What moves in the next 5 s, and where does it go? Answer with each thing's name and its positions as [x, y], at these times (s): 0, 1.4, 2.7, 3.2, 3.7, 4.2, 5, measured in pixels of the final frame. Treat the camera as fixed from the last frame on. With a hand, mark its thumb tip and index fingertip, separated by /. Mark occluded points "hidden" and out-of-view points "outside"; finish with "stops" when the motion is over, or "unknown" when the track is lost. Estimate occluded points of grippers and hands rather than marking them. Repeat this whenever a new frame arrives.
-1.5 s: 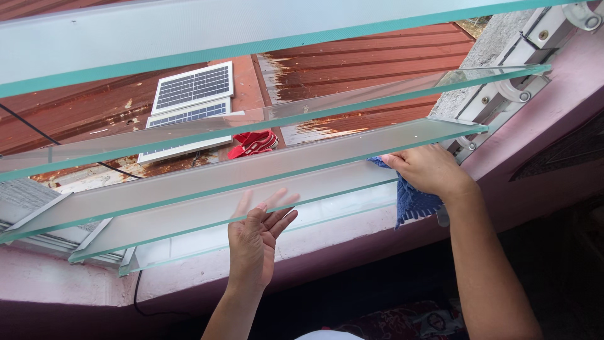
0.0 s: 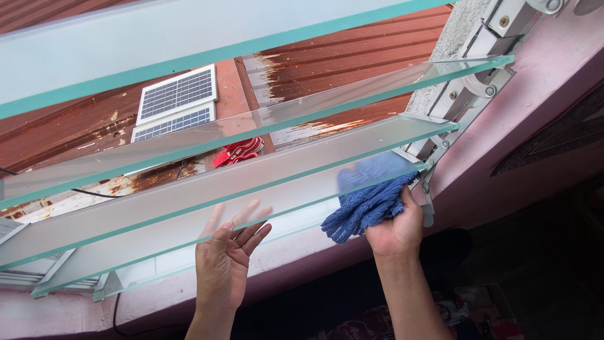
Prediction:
blue cleaning cloth: [368, 198] [330, 204] [323, 198] [288, 211] [298, 215] [305, 213] [233, 232]
left hand: [225, 220]/[222, 199] [226, 218]/[224, 195] [226, 219]/[248, 213] [228, 221]/[246, 215] [231, 221]/[241, 213] [229, 222]/[237, 215] [163, 241]/[177, 240]
right hand: [403, 181]/[386, 162] [357, 179]/[337, 167] [344, 175]/[327, 161] [308, 188]/[287, 177] [321, 189]/[298, 180] [331, 193]/[309, 180] [252, 193]/[227, 191]

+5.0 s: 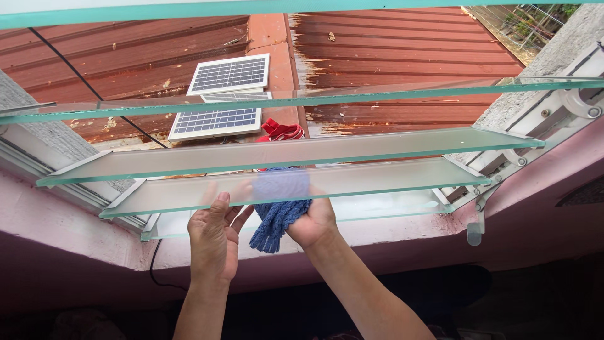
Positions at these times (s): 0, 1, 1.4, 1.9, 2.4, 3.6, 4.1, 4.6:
blue cleaning cloth: [280, 204] [278, 200] [251, 222] [242, 227] [218, 228] [265, 204] [323, 195] [364, 198]
left hand: [224, 194]/[234, 197] [159, 187]/[171, 187] [165, 192]/[170, 177] [167, 192]/[167, 179] [145, 192]/[162, 179] [131, 198]/[166, 196] [133, 197]/[165, 189] [135, 199]/[162, 184]
right hand: [306, 170]/[282, 164] [293, 181]/[273, 169] [267, 197]/[242, 193] [260, 199]/[234, 196] [239, 199]/[212, 197] [281, 175]/[257, 170] [342, 175]/[324, 160] [392, 184]/[379, 166]

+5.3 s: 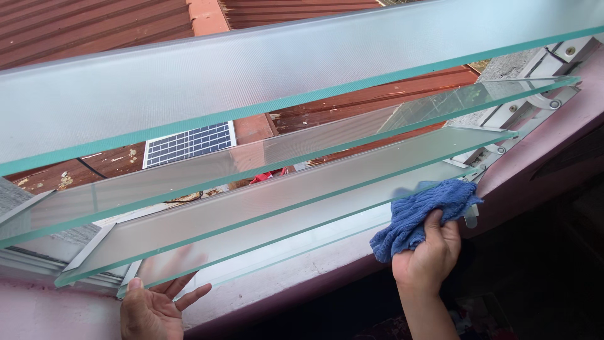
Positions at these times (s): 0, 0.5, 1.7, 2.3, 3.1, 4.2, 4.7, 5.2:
blue cleaning cloth: [422, 214] [399, 171] [207, 256] [320, 206] [376, 161] [432, 168] [421, 173] [469, 146]
left hand: [137, 277]/[158, 253] [183, 315]/[217, 304] [106, 254]/[153, 235] [107, 252]/[153, 249] [155, 270]/[199, 276] [271, 218]/[282, 210] [286, 203]/[298, 203] [289, 204]/[300, 203]
right hand: [441, 210]/[434, 193] [395, 163]/[385, 147] [90, 236]/[120, 230] [271, 190]/[269, 182] [365, 173]/[343, 165] [395, 165]/[393, 164] [397, 166]/[406, 179] [456, 157]/[449, 139]

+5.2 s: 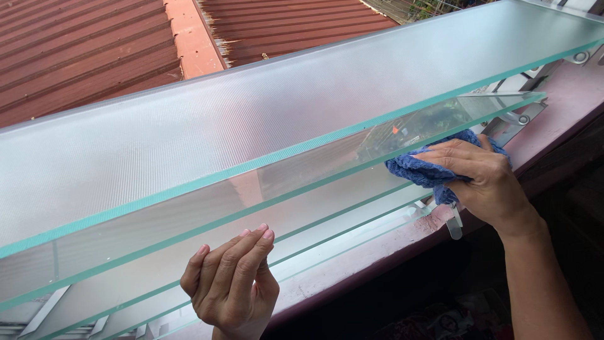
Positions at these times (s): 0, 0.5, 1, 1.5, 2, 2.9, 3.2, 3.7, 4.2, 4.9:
blue cleaning cloth: [436, 167] [407, 202] [392, 185] [389, 192] [393, 199] [400, 197] [418, 178] [324, 232] [235, 260] [187, 287]
left hand: [258, 240]/[268, 239] [260, 239]/[271, 239] [266, 237]/[270, 236] [269, 240]/[271, 236] [268, 240]/[271, 236] [280, 245]/[272, 231] [274, 239]/[269, 231] [272, 248]/[266, 226] [252, 289]/[229, 244] [136, 332]/[109, 290]
right hand: [426, 178]/[416, 161] [454, 209]/[434, 179] [427, 162]/[406, 144] [422, 176]/[408, 157] [437, 184]/[417, 160] [449, 184]/[431, 157] [463, 162]/[445, 139] [362, 193]/[334, 184] [273, 224]/[242, 228] [180, 239]/[147, 252]

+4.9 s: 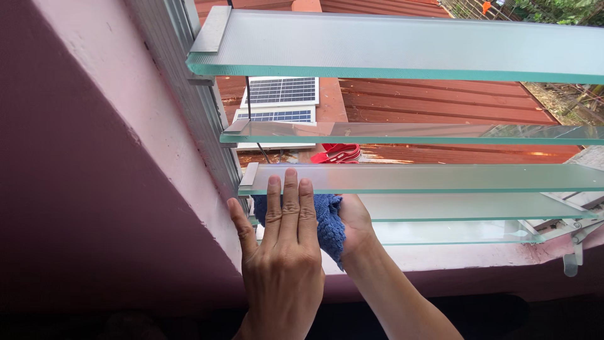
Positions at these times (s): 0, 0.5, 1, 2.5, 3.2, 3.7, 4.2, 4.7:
blue cleaning cloth: [321, 215] [326, 226] [348, 253] [330, 194] outside [536, 169] [576, 163] [513, 168]
left hand: [305, 225]/[301, 183] [336, 226]/[300, 185] [347, 234]/[311, 182] [293, 221]/[291, 212] [367, 188]/[347, 156] [352, 166]/[340, 142] [363, 166]/[349, 144] [372, 169]/[361, 154]
right hand: [325, 175]/[302, 174] [315, 187]/[287, 189] [343, 202]/[317, 205] [252, 169]/[261, 170] outside [528, 188]/[516, 159] [578, 120]/[568, 139] [484, 126]/[468, 125]

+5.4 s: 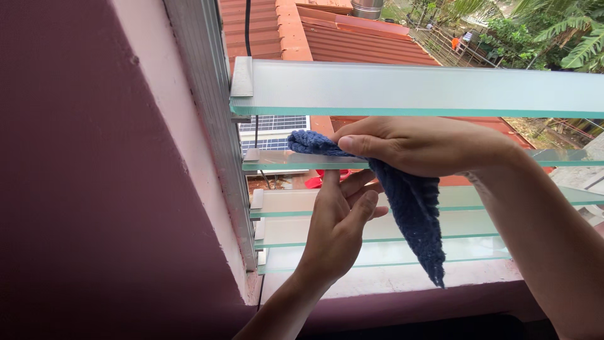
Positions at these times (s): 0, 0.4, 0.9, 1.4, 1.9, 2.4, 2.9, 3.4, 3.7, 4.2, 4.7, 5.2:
blue cleaning cloth: [398, 187] [370, 174] [395, 170] [497, 171] [546, 168] [562, 175] outside [572, 174] [550, 161] [582, 161] [593, 170] [563, 182]
left hand: [372, 187]/[360, 150] [389, 191]/[336, 127] [381, 183]/[345, 138] [369, 186]/[345, 159] [480, 180]/[499, 157] [443, 183]/[451, 178] [435, 184]/[444, 179] [436, 178]/[446, 176] [449, 162]/[461, 167] [446, 170]/[458, 171] [445, 169]/[455, 171] [450, 165]/[458, 169]
right hand: [347, 146]/[347, 155] [313, 137]/[310, 140] [339, 135]/[337, 150] [467, 124]/[456, 135] [529, 149]/[498, 146] [561, 171]/[544, 150] outside/[598, 150] [577, 160]/[557, 151] [579, 146]/[546, 138] [566, 147]/[562, 152] [598, 157]/[589, 141] outside/[586, 163]

